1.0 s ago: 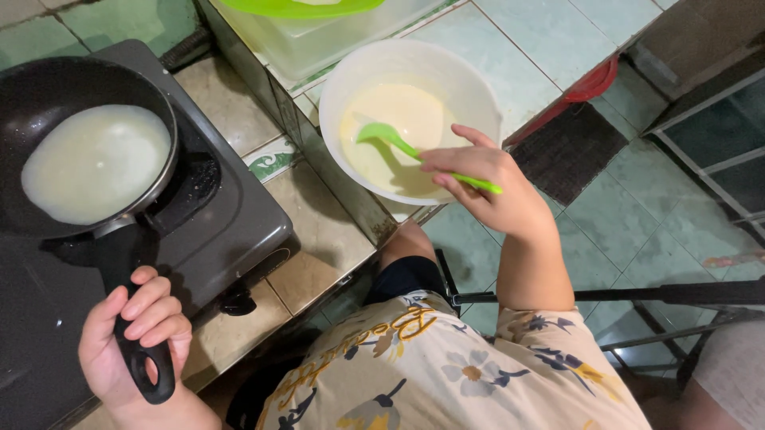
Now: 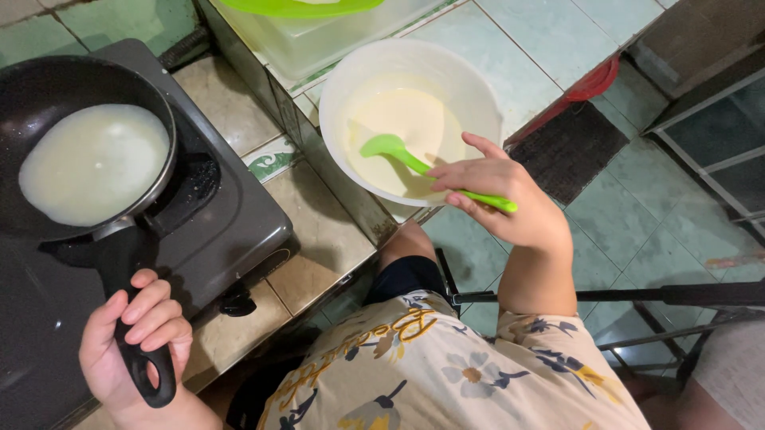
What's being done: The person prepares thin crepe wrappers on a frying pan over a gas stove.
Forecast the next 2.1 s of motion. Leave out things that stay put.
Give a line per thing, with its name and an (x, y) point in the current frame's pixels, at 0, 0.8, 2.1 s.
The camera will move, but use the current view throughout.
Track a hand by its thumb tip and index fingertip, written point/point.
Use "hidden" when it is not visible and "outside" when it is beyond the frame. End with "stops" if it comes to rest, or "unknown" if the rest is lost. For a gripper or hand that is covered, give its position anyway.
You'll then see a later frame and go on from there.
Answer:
green plastic ladle: (421, 167) (415, 158) (440, 143)
black frying pan: (85, 161) (83, 163) (68, 170)
right hand: (448, 197)/(438, 184) (437, 189)/(427, 175) (460, 172)/(450, 161)

